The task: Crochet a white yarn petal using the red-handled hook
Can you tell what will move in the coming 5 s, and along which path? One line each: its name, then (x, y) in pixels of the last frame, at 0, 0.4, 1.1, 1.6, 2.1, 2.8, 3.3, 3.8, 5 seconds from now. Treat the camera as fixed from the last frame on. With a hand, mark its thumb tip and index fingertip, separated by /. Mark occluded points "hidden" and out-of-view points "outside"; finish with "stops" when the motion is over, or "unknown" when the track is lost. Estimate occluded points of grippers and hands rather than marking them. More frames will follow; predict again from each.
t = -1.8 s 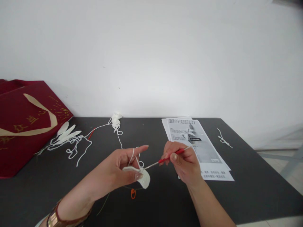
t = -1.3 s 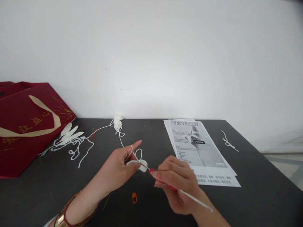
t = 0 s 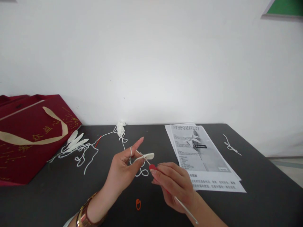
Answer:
red-handled crochet hook: (160, 178) (170, 177) (167, 154) (165, 154) (165, 160) (163, 158) (162, 171) (161, 171) (176, 166)
white crocheted petal: (145, 157) (146, 160) (148, 159) (146, 157) (147, 159) (146, 163) (144, 160) (144, 168) (136, 184)
left hand: (146, 156)/(143, 138) (147, 159)/(149, 148) (149, 161)/(151, 156) (147, 158)/(148, 143) (148, 157)/(145, 141) (148, 160)/(140, 134) (148, 158)/(140, 135) (144, 167)/(146, 137) (136, 182)/(151, 151)
right hand: (159, 179)/(151, 174) (166, 176)/(159, 173) (167, 148)/(163, 152) (165, 149)/(161, 153) (161, 158)/(157, 157) (162, 156)/(158, 156) (158, 169)/(153, 164) (159, 173)/(153, 170) (175, 165)/(171, 166)

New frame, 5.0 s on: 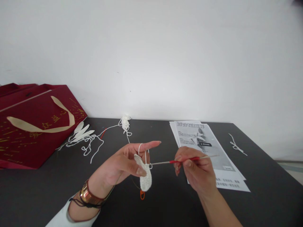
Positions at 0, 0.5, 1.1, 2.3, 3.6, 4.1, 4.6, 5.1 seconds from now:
red-handled crochet hook: (185, 160) (173, 149) (169, 168) (185, 159) (173, 151) (174, 150) (165, 167) (174, 153)
white crocheted petal: (144, 175) (152, 155) (151, 153) (145, 172) (153, 165) (153, 164) (148, 155) (153, 172)
left hand: (145, 173)/(159, 144) (153, 157)/(158, 136) (157, 153)/(148, 131) (142, 173)/(159, 141) (157, 168)/(156, 166) (155, 165)/(157, 163) (156, 154)/(150, 132) (157, 171)/(160, 147)
right hand: (185, 159)/(180, 160) (172, 146)/(168, 147) (165, 166)/(159, 158) (184, 159)/(180, 159) (173, 146)/(169, 149) (174, 144)/(169, 149) (163, 172)/(158, 164) (176, 148)/(171, 153)

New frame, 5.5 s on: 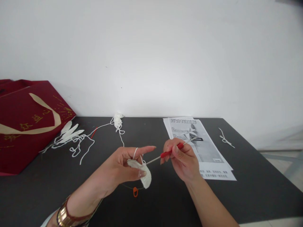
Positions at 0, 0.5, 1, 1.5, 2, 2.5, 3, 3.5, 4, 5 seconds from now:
red-handled crochet hook: (172, 151) (176, 159) (155, 170) (153, 166) (153, 166) (168, 166) (175, 157) (171, 149) (164, 144) (156, 163)
white crocheted petal: (143, 173) (142, 168) (141, 152) (142, 146) (144, 145) (144, 149) (146, 167) (148, 167) (145, 150) (144, 148)
left hand: (148, 173)/(153, 150) (147, 167)/(153, 150) (143, 151)/(142, 134) (141, 148)/(143, 133) (143, 145)/(140, 128) (144, 151)/(146, 144) (144, 170)/(148, 166) (146, 169)/(153, 159) (147, 152)/(152, 138) (147, 146)/(142, 130)
right hand: (174, 146)/(169, 152) (170, 159)/(164, 160) (152, 174)/(145, 168) (150, 172)/(145, 167) (150, 170)/(144, 166) (163, 166)/(156, 162) (174, 154)/(167, 159) (172, 143)/(168, 149) (164, 140)/(159, 143) (155, 162)/(149, 154)

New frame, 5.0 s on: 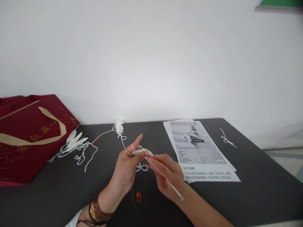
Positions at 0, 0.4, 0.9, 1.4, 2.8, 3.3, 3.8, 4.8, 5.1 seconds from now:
red-handled crochet hook: (155, 166) (159, 160) (165, 157) (171, 157) (164, 151) (156, 166) (169, 155) (168, 150) (163, 148)
white crocheted petal: (144, 153) (142, 160) (141, 165) (136, 168) (144, 156) (143, 160) (138, 165) (140, 168) (145, 162)
left hand: (147, 150)/(142, 135) (144, 156)/(146, 137) (142, 160)/(145, 140) (138, 165)/(145, 142) (147, 153)/(144, 135) (144, 156)/(146, 137) (139, 161)/(145, 134) (144, 168)/(149, 143) (150, 160)/(151, 142)
right hand: (154, 165)/(147, 158) (158, 163)/(153, 159) (164, 157)/(160, 156) (169, 156)/(165, 157) (162, 149)/(158, 149) (156, 168)/(148, 162) (167, 155)/(163, 154) (169, 145)/(166, 149) (164, 143)/(159, 146)

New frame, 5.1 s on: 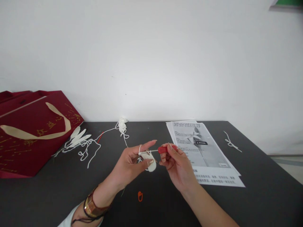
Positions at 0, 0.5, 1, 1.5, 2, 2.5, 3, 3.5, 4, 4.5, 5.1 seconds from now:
red-handled crochet hook: (167, 149) (167, 149) (168, 148) (162, 165) (168, 152) (175, 155) (174, 162) (173, 164) (159, 174) (158, 170) (154, 169)
white crocheted petal: (149, 161) (150, 161) (150, 158) (148, 155) (150, 168) (147, 172) (146, 167) (145, 166) (146, 155) (147, 154) (145, 152)
left hand: (154, 160)/(155, 141) (154, 157)/(156, 145) (155, 154)/(150, 136) (151, 153)/(147, 136) (154, 164)/(153, 144) (153, 167)/(154, 151) (151, 163)/(151, 157) (150, 161)/(148, 146) (148, 153)/(143, 137) (150, 153)/(148, 137) (149, 151)/(143, 133)
right hand: (168, 144)/(163, 146) (167, 144)/(162, 148) (167, 145)/(162, 147) (161, 166)/(154, 161) (169, 147)/(166, 151) (175, 152)/(170, 157) (171, 162)/(166, 163) (169, 165)/(163, 164) (159, 180)/(149, 170) (159, 176)/(149, 169) (152, 174)/(146, 168)

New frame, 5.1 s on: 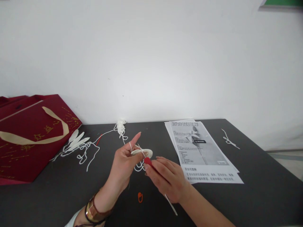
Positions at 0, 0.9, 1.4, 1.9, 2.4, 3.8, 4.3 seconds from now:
red-handled crochet hook: (152, 170) (176, 155) (169, 147) (166, 148) (164, 148) (172, 156) (174, 158)
white crocheted petal: (144, 153) (146, 165) (147, 157) (149, 154) (148, 153) (141, 171) (137, 180)
left hand: (148, 152)/(141, 134) (150, 167)/(152, 148) (151, 158)/(151, 144) (151, 157)/(154, 145) (150, 153)/(149, 137) (139, 168)/(149, 143) (137, 177)/(151, 153)
right hand: (151, 175)/(145, 169) (175, 154)/(170, 157) (169, 142)/(165, 145) (166, 142)/(162, 146) (165, 143)/(161, 146) (172, 156)/(167, 156) (174, 157)/(170, 158)

